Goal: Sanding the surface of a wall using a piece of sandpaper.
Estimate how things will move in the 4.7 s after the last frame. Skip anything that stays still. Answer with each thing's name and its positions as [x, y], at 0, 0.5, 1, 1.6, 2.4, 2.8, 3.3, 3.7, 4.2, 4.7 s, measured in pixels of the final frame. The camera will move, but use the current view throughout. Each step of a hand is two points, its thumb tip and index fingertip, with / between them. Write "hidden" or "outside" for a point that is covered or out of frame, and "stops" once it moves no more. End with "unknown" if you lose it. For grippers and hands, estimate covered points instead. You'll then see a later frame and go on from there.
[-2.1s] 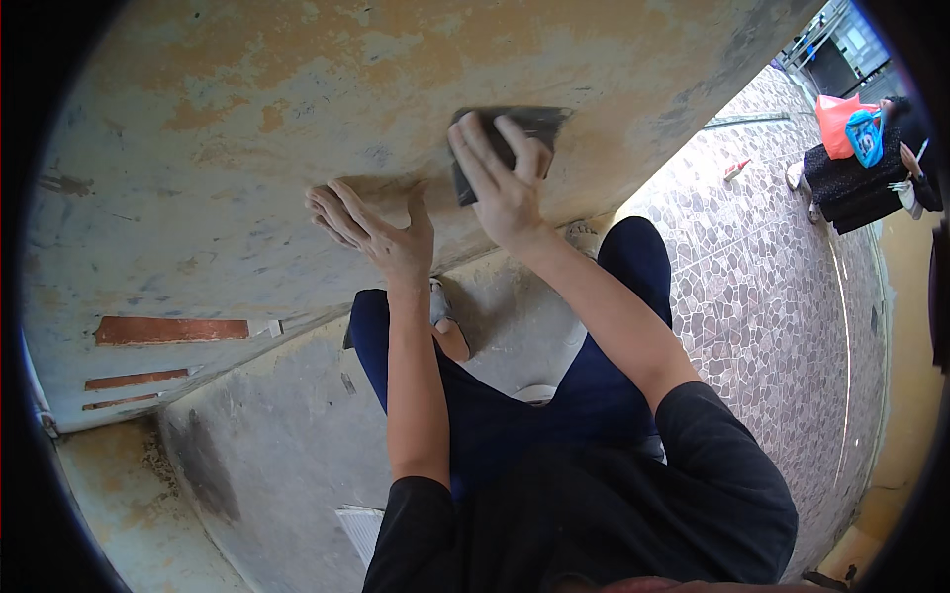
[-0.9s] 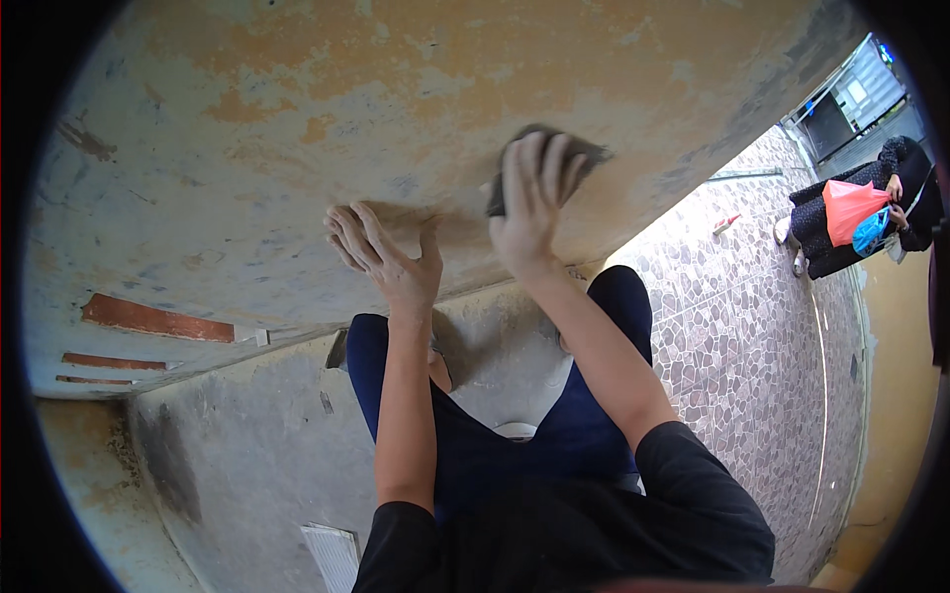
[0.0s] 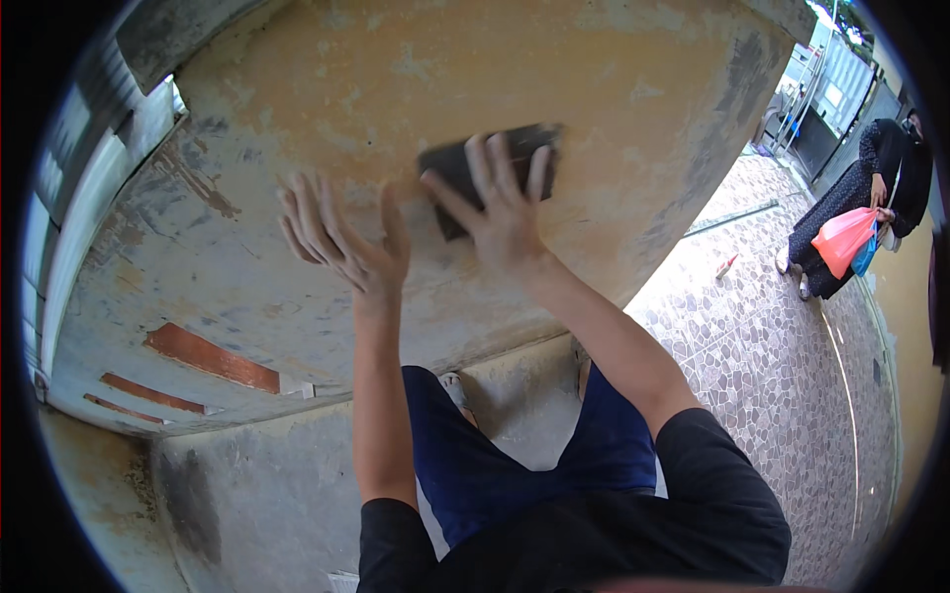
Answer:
dark sandpaper sheet: [490, 176] [492, 117] [489, 107] [633, 115] [486, 82] [656, 87] [592, 66] [433, 56] [424, 57] [529, 117]
left hand: [388, 187]/[321, 174] [347, 143]/[285, 110] [344, 143]/[283, 108] unknown
right hand: [477, 189]/[463, 157] [442, 167]/[439, 105] [439, 163]/[448, 87] [616, 158]/[586, 128] [452, 172]/[404, 97] [611, 140]/[610, 69] [552, 142]/[522, 63] [400, 159]/[347, 75] [386, 155]/[331, 68] [473, 189]/[453, 108]

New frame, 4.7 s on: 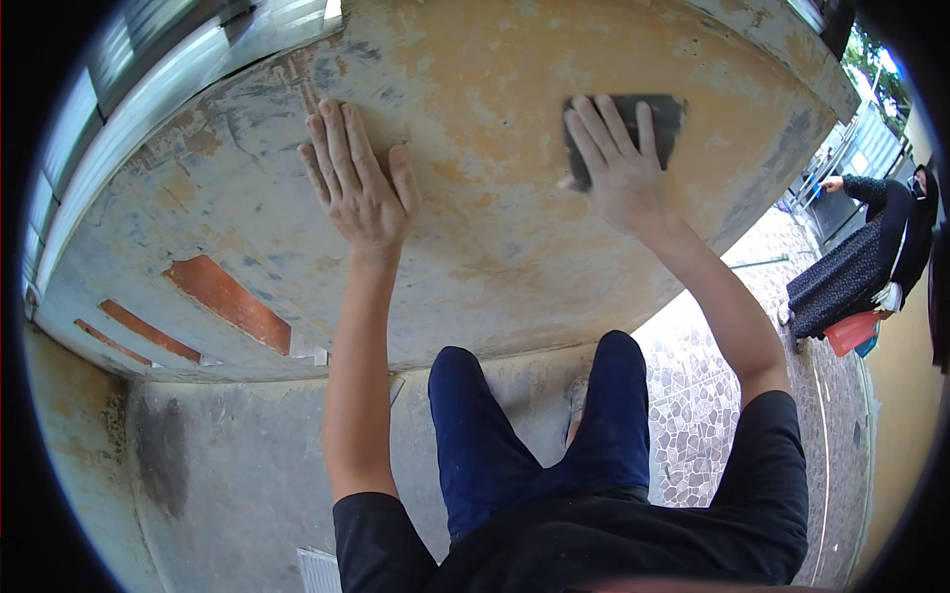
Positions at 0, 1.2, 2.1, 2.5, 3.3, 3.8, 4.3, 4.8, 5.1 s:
dark sandpaper sheet: [622, 139] [584, 172] [512, 90] [553, 120] [469, 69] [513, 145] [547, 210] [565, 226] [485, 160]
right hand: [556, 189]/[561, 114] [519, 216]/[527, 148] [434, 148]/[444, 57] [482, 171]/[486, 89] [394, 136]/[390, 46] [438, 194]/[446, 115] [492, 249]/[491, 194] [520, 258]/[520, 211] [426, 205]/[424, 139]

